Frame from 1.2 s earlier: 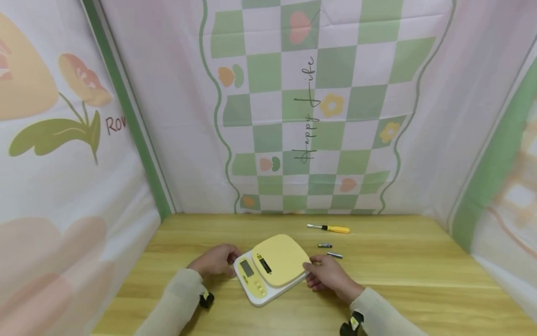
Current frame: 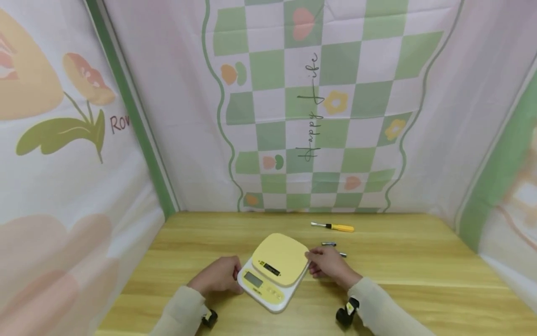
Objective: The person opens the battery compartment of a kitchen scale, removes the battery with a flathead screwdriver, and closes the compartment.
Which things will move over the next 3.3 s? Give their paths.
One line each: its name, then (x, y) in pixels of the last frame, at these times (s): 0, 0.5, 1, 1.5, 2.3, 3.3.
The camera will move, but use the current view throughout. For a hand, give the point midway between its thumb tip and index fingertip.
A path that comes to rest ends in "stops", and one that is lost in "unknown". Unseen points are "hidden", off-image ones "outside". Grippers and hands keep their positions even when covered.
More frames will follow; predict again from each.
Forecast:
left hand: (253, 284) (255, 292) (256, 295) (258, 298) stops
right hand: (316, 255) (314, 250) (311, 248) (308, 244) stops

